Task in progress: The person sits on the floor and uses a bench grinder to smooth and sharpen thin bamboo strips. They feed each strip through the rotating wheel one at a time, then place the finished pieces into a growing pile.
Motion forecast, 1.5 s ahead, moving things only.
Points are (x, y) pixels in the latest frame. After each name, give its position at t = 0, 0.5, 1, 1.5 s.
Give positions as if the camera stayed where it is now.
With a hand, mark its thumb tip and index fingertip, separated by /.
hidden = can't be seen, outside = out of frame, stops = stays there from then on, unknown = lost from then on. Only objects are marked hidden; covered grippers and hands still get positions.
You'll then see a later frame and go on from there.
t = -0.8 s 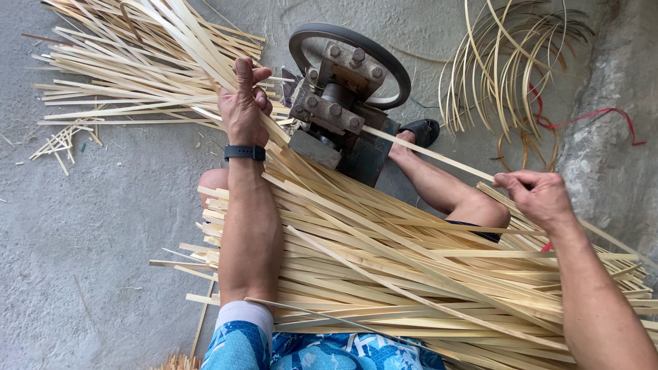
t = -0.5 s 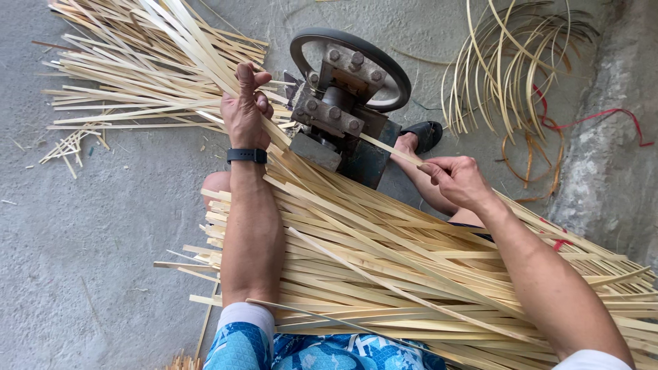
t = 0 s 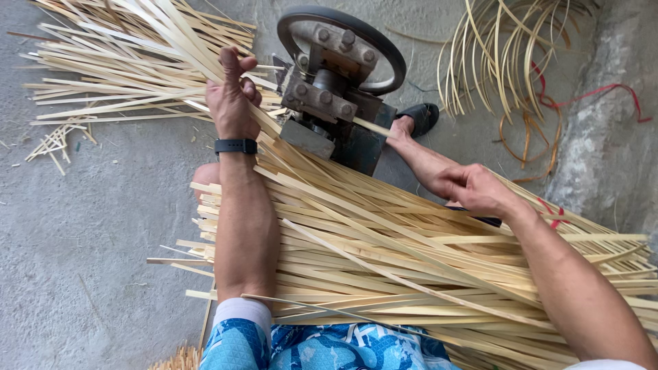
bunch of pale bamboo strips: (204, 59) (203, 54) (190, 59) (195, 63)
thin bamboo strip: hidden (455, 207) (514, 189) (461, 158)
left hand: (226, 52)/(237, 54) (223, 47)/(235, 45) (203, 54)/(219, 49) (214, 52)/(227, 49)
right hand: (435, 190)/(432, 189) (444, 208)/(443, 203) (543, 193)/(541, 186) (522, 180)/(524, 174)

